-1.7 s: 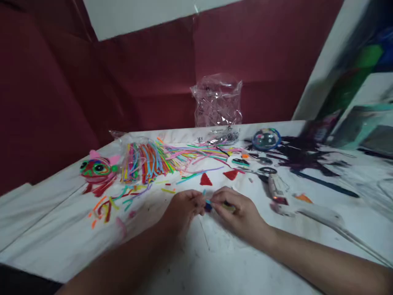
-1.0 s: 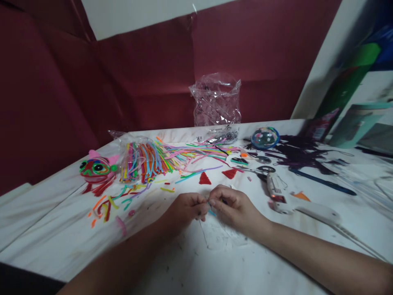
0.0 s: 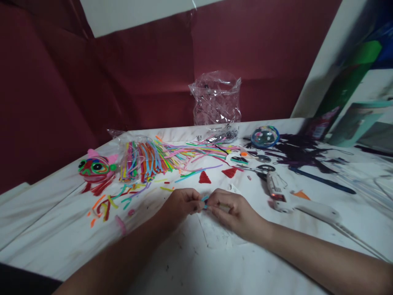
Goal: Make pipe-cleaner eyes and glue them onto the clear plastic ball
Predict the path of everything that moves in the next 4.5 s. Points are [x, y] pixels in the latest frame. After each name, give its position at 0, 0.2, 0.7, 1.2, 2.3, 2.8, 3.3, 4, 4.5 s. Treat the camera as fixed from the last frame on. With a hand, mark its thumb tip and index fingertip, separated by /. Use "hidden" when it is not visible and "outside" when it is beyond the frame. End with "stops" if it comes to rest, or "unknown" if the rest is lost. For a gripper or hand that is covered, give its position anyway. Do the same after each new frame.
short light blue pipe cleaner: [204, 201] [206, 200] [206, 199] [196, 188] [193, 195] [196, 200] stops
white hot glue gun: [278, 194] [278, 194] [278, 194] [278, 194] [254, 190] [234, 195] [232, 199] stops
left hand: [203, 205]/[201, 208] [202, 197]/[200, 206] [203, 204]/[202, 209] [192, 188]/[191, 194] [193, 193]/[190, 198] [191, 203]/[193, 206] stops
right hand: [209, 206]/[208, 214] [210, 203]/[211, 211] [209, 197]/[213, 204] [219, 179]/[217, 182] [258, 199]/[257, 215] [234, 203]/[238, 219] [235, 201]/[239, 221] [230, 202]/[237, 221] [230, 203]/[238, 222]

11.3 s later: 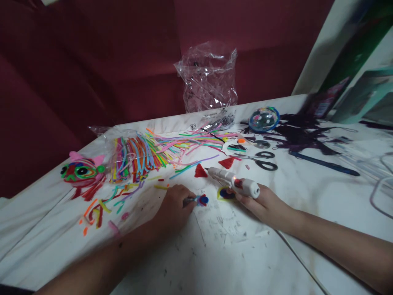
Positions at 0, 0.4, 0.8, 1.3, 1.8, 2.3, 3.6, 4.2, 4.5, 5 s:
left hand: [193, 202]/[195, 200] [191, 204]/[194, 199] [191, 203]/[195, 203] [196, 203]/[196, 203] [196, 203]/[196, 202] [196, 203]/[197, 202] [197, 202]/[204, 201] [196, 203]/[201, 198] [196, 203]/[201, 197] [194, 203]/[198, 200]

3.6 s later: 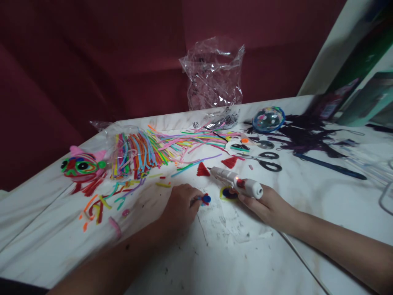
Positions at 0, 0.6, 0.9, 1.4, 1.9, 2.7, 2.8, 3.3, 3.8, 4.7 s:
left hand: [199, 201]/[206, 199] [198, 202]/[203, 197] [198, 202]/[202, 196] [195, 202]/[200, 198] [195, 199]/[200, 202] [189, 191]/[199, 189] [189, 186]/[195, 187] [191, 192]/[193, 193] [197, 200]/[197, 206] [199, 204]/[199, 200]

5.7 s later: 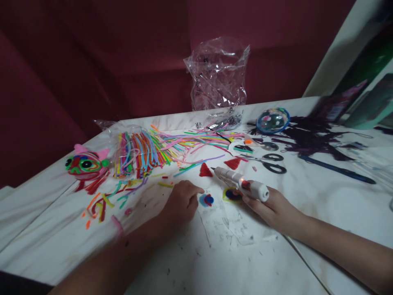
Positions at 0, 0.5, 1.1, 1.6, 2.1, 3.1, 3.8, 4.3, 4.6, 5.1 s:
white hot glue gun: [241, 183] [244, 182] [273, 172] [302, 194] [304, 198] stops
left hand: [194, 196]/[204, 195] [194, 191]/[199, 192] [194, 189]/[196, 195] [199, 204]/[210, 206] [195, 196]/[205, 194] [201, 195]/[197, 198] [191, 183]/[188, 194] [198, 192]/[197, 198] [196, 191]/[197, 196] [197, 198]/[201, 203]
right hand: [244, 195]/[242, 198] [245, 196]/[243, 199] [277, 187]/[275, 188] [315, 211]/[300, 195] [326, 215]/[307, 192] [202, 195]/[200, 205] [235, 165]/[236, 174] [211, 198]/[208, 201] [212, 197]/[203, 200] [215, 194]/[207, 200]

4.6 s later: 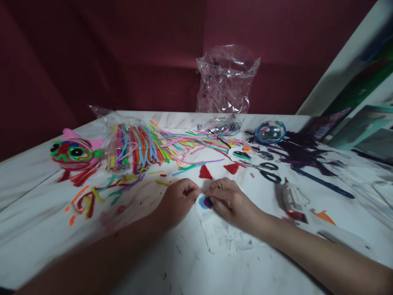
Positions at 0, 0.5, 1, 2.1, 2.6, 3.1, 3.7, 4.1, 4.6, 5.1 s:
left hand: [199, 192]/[198, 197] [197, 199]/[201, 204] [199, 204]/[206, 207] [198, 202]/[200, 205] [198, 199]/[200, 205] [199, 209]/[202, 214] [192, 182]/[186, 191] [179, 167]/[176, 168] [86, 218]/[90, 223] [142, 192]/[145, 197]
right hand: [213, 199]/[204, 201] [216, 197]/[208, 202] [214, 194]/[205, 200] [211, 201]/[206, 203] [210, 202]/[207, 205] [213, 199]/[209, 207] [240, 154]/[242, 165] [246, 151]/[242, 165] [229, 170]/[234, 179] [226, 174]/[229, 182]

